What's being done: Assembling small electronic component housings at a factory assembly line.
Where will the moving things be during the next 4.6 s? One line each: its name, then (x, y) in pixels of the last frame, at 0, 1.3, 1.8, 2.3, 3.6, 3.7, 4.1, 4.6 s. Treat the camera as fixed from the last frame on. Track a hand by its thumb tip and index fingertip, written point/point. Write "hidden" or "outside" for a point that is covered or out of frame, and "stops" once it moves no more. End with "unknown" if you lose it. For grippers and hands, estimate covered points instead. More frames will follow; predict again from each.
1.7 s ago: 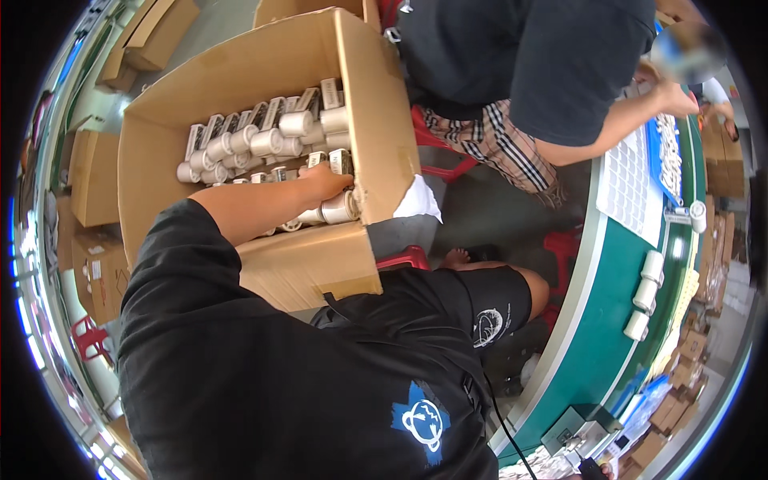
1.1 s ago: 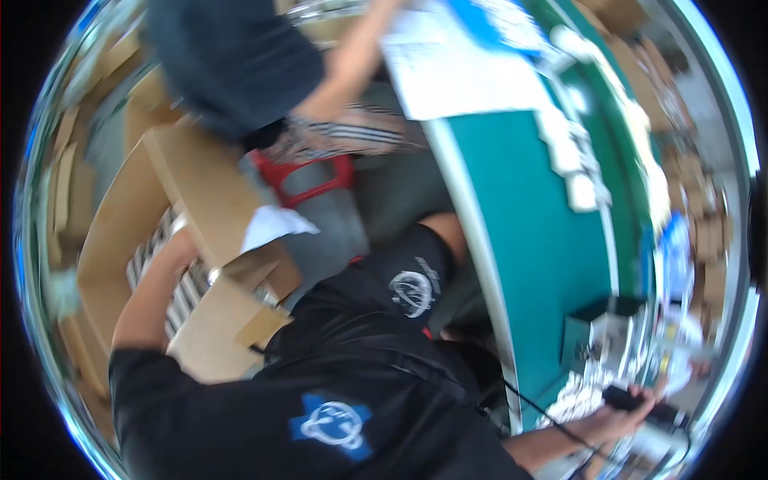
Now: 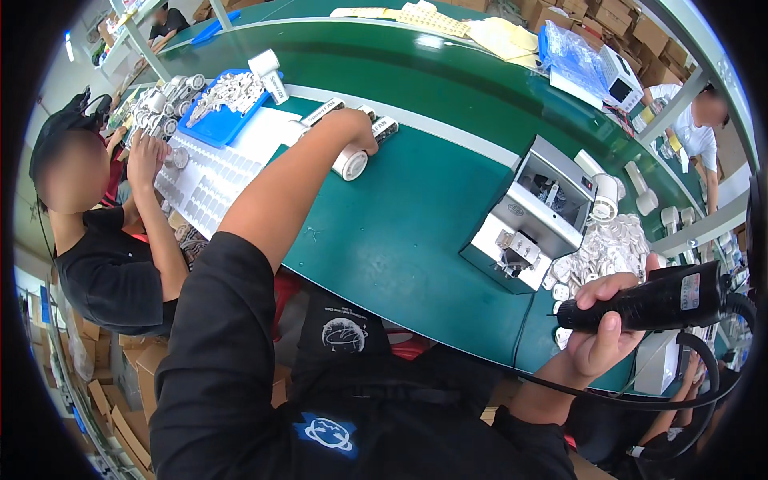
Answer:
black electric screwdriver: (642, 304) hidden hidden (624, 298) (620, 210) stops
pair of white handheld fans: (360, 149) (227, 445) (261, 432) hidden hidden hidden hidden hidden
white handheld fan: hidden hidden hidden hidden (554, 156) (554, 156) (547, 149) (667, 297)
white handheld fan: hidden hidden hidden hidden (606, 167) (610, 163) (596, 145) (596, 145)
left hand: (370, 155)/(358, 141) (215, 430)/(224, 444) (250, 416)/(256, 430) (191, 409)/(195, 421) unknown
right hand: (614, 317)/(654, 254) (553, 195)/(557, 168) (649, 236)/(648, 215) (619, 281)/(648, 233) (626, 174)/(640, 166) (598, 159)/(607, 145) (559, 172)/(559, 146) (682, 334)/(679, 311)

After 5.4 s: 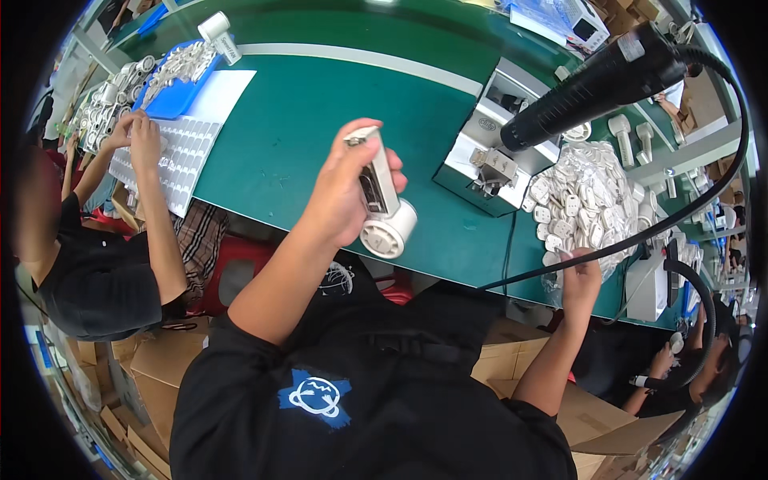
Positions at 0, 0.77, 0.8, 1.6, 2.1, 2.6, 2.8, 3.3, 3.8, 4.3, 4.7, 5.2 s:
black electric screwdriver: (590, 90) (590, 90) (590, 90) (586, 127) (608, 176) (589, 146) (585, 146) (615, 164) (663, 128) (600, 133) (573, 145) (605, 180)
white handheld fan: (379, 192) (406, 257) (405, 257) (435, 212) (444, 213) (437, 215) (437, 215) (435, 211) (430, 208) (439, 207) (432, 207) (450, 214)
white plastic end cap: hidden (447, 217) (447, 221) (440, 205) (451, 209) (441, 211) (441, 210) (442, 208) (435, 203) (444, 202) (435, 202) (458, 213)
left hand: (370, 138)/(373, 124) (440, 225)/(467, 228) (443, 213)/(468, 225) (447, 231)/(446, 183) (459, 238)/(456, 187) (447, 239)/(446, 185) (446, 240)/(446, 185) (454, 238)/(450, 184) (438, 236)/(439, 181) (439, 237)/(443, 181) (431, 236)/(436, 180) (466, 243)/(462, 189)
right hand: (559, 257)/(570, 250) (466, 244)/(462, 230) (471, 242)/(467, 229) (552, 116)/(565, 86) (617, 181)/(608, 114) (554, 134)/(571, 106) (544, 137)/(564, 107) (623, 158)/(612, 88) (650, 92)/(660, 79) (564, 122)/(579, 99) (530, 145)/(548, 116) (662, 192)/(638, 91)

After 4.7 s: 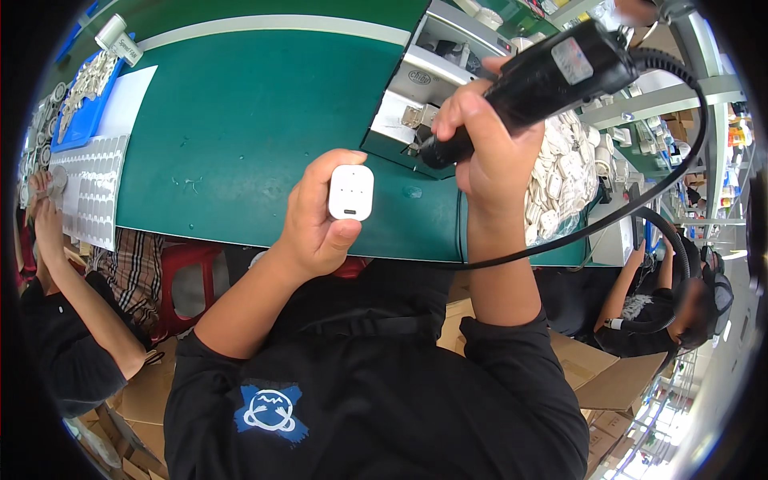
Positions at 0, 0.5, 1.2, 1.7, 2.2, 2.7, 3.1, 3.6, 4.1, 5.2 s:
black electric screwdriver: (528, 94) (586, 149) (578, 178) (546, 90) (587, 140) (577, 133) (621, 145) outside stops
white handheld fan: (349, 197) (375, 199) (378, 201) (364, 196) (374, 200) (370, 201) (157, 103) (159, 81) (159, 81) hidden
white handheld fan: (489, 23) (489, 23) (489, 23) (489, 23) (489, 23) (489, 23) (489, 23) (489, 23) hidden outside
white plastic end cap: (350, 192) (385, 196) (387, 199) (370, 192) (385, 197) (382, 197) (178, 53) (185, 43) (185, 43) hidden
silver screw feeder machine: (432, 90) (432, 90) (432, 90) (432, 90) (432, 90) (432, 90) (432, 90) (432, 90) (438, 90) (450, 85)
left hand: (356, 229)/(355, 154) (402, 228)/(389, 159) (410, 237)/(397, 165) (383, 231)/(370, 162) (403, 234)/(387, 169) (407, 232)/(387, 169) (194, 64)/(169, 64) (257, 36)/(250, 26) (344, 77)/(361, 76) outside
right hand: (471, 97)/(493, 59) (678, 183)/(641, 34) (649, 236)/(615, 27) (481, 84)/(502, 49) (669, 172)/(637, 28) (640, 153)/(598, 4) (632, 164)/(612, 58) (546, 166)/(559, 130) (491, 145)/(470, 120) (495, 174)/(503, 165)

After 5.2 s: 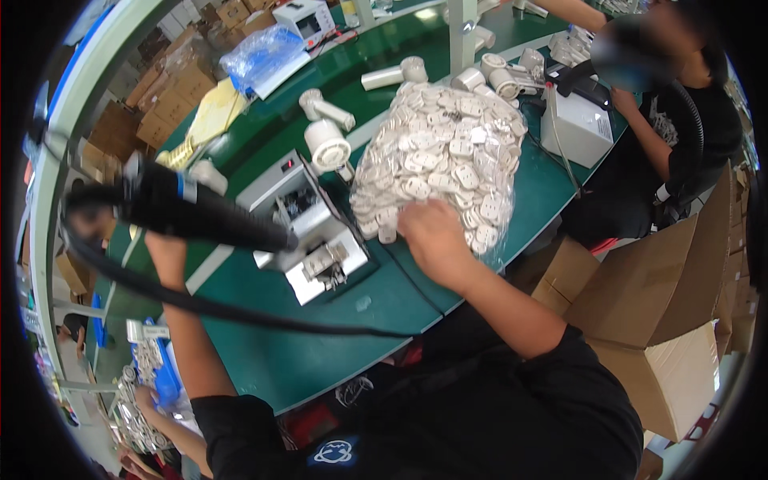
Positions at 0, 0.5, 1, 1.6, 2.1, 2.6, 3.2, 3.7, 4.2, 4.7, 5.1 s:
black electric screwdriver: (204, 210) (204, 210) (204, 210) (284, 203) (284, 301) (249, 334) (227, 345) (267, 233) (268, 232) (244, 350) (232, 337)
white handheld fan: (202, 180) (256, 381) (325, 356) (309, 354) (329, 343) (347, 334) (338, 331) (309, 354) (307, 354) (317, 352) (325, 348)
white plastic end cap: hidden (351, 307) (291, 377) (281, 371) (296, 366) (311, 356) (306, 348) (292, 363) (292, 362) (295, 365) (303, 361)
left hand: (184, 221)/(164, 204) (278, 352)/(228, 333) (359, 357)/(304, 322) (328, 363)/(307, 319) (356, 349)/(323, 313) (377, 341)/(340, 307) (372, 334)/(336, 300) (345, 355)/(316, 316) (344, 357)/(313, 315) (359, 348)/(322, 313) (368, 344)/(332, 311)
right hand: (408, 231)/(405, 219) (375, 272)/(362, 254) (322, 344)/(315, 331) (274, 251)/(261, 195) (274, 337)/(237, 200) (260, 365)/(216, 232) (264, 371)/(213, 236) (282, 258)/(269, 202) (283, 256)/(272, 197) (280, 347)/(231, 234) (246, 346)/(200, 247)

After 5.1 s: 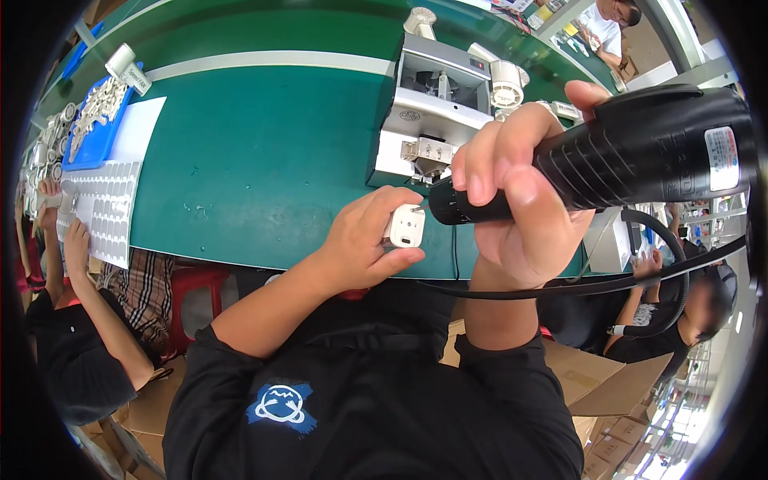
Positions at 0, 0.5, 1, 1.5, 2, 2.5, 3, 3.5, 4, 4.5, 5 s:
black electric screwdriver: (594, 162) (610, 165) (595, 158) (611, 131) (540, 36) (540, 36) (540, 36) (540, 36) (529, 77) (565, 146) (600, 157)
white handheld fan: (400, 228) (317, 216) (166, 126) (168, 116) (172, 105) (172, 105) (172, 105) (172, 105) (172, 105) (172, 105) hidden
white handheld fan: (420, 24) (420, 24) (420, 24) (420, 24) (356, 49) (252, 114) (389, 216) (385, 220) (372, 215) (391, 211) (402, 212)
white plastic end cap: (408, 226) (327, 115) (218, 71) hidden hidden hidden hidden (197, 73) (197, 73) (197, 73) hidden
white plastic end cap: hidden hidden hidden hidden hidden (517, 187) (400, 203) (396, 212) (368, 204) (397, 208) (411, 210)
left hand: (423, 254)/(416, 199) (333, 119)/(344, 121) (231, 79)/(204, 74) (228, 64)/(219, 46) (367, 36)/(368, 33) (234, 92)/(216, 69) (381, 236)/(376, 178) (403, 243)/(391, 163) (375, 227)/(377, 175) (404, 235)/(402, 181) (418, 238)/(416, 187)
right hand: (520, 167)/(568, 65) (631, 162)/(629, 76) (523, 188)/(537, 132) (465, 199)/(486, 158) (493, 207)/(507, 191) (513, 195)/(517, 193) (402, 216)/(389, 181) (400, 208)/(392, 182) (451, 85)/(485, 39) (495, 156)/(525, 96) (541, 174)/(575, 76)

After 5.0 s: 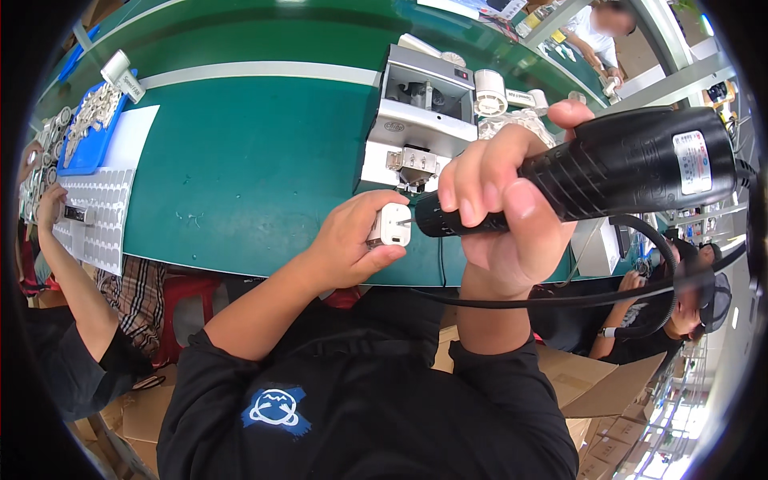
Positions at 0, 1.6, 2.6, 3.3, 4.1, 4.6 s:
black electric screwdriver: (582, 172) (569, 152) (499, 76) stops
white handheld fan: (386, 227) (382, 230) hidden (164, 146) stops
white handheld fan: (430, 49) (430, 49) (430, 49) (390, 49) (367, 234) (372, 245)
white plastic end cap: (396, 224) (389, 229) hidden hidden (192, 113) (192, 113)
white plastic end cap: hidden hidden hidden hidden (427, 222) (377, 231)
left hand: (403, 252)/(401, 201) (399, 261)/(388, 202) (203, 97)/(186, 88) (343, 55)/(348, 37) (385, 251)/(378, 183) (382, 244)/(394, 206)
right hand: (522, 190)/(558, 87) (487, 170)/(530, 70) (474, 206)/(492, 176) (442, 228)/(457, 214) (441, 213)/(438, 199) (410, 200)/(424, 188)

